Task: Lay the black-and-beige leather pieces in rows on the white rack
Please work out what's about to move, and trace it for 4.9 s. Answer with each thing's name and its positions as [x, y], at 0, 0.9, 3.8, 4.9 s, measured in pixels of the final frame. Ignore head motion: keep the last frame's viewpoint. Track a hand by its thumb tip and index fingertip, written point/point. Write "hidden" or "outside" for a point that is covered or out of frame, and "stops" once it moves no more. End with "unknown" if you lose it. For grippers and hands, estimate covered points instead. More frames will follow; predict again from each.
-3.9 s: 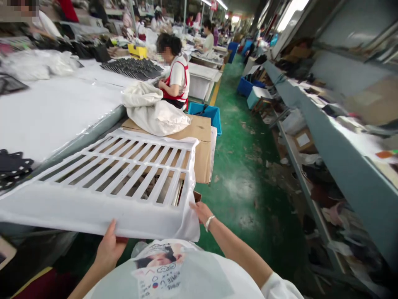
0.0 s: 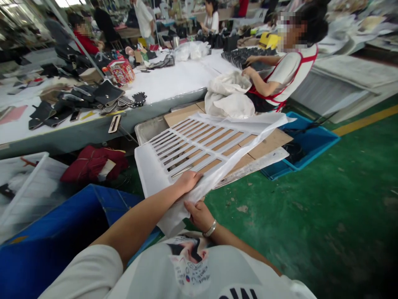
white slatted rack with cloth edging: [194, 149] [190, 154] [183, 152] [170, 161]
left hand: [204, 174]/[198, 184] [200, 185]/[195, 192] [194, 172]/[193, 187] [189, 182]/[186, 194]

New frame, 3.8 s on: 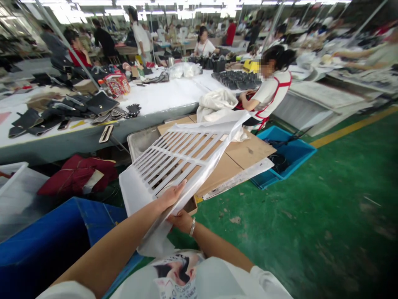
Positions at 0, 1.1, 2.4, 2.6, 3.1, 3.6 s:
white slatted rack with cloth edging: [174, 162] [162, 171] [180, 165] [184, 165] [187, 168] [185, 172]
left hand: [185, 181]/[183, 197] [180, 191]/[177, 204] unknown
right hand: [166, 217]/[164, 218] [174, 207]/[179, 217] [183, 207]/[189, 217] [187, 206]/[192, 215] [192, 217]/[196, 231] unknown

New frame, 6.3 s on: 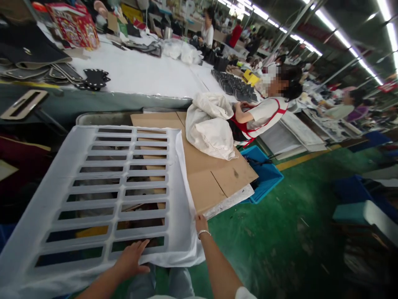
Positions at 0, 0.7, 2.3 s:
white slatted rack with cloth edging: [112, 195] [134, 178] [139, 167]
left hand: [144, 268]/[148, 243] [180, 189]/[178, 182] [156, 170]/[151, 174]
right hand: [197, 217]/[194, 220] [182, 170]/[182, 168] [173, 152]/[169, 155]

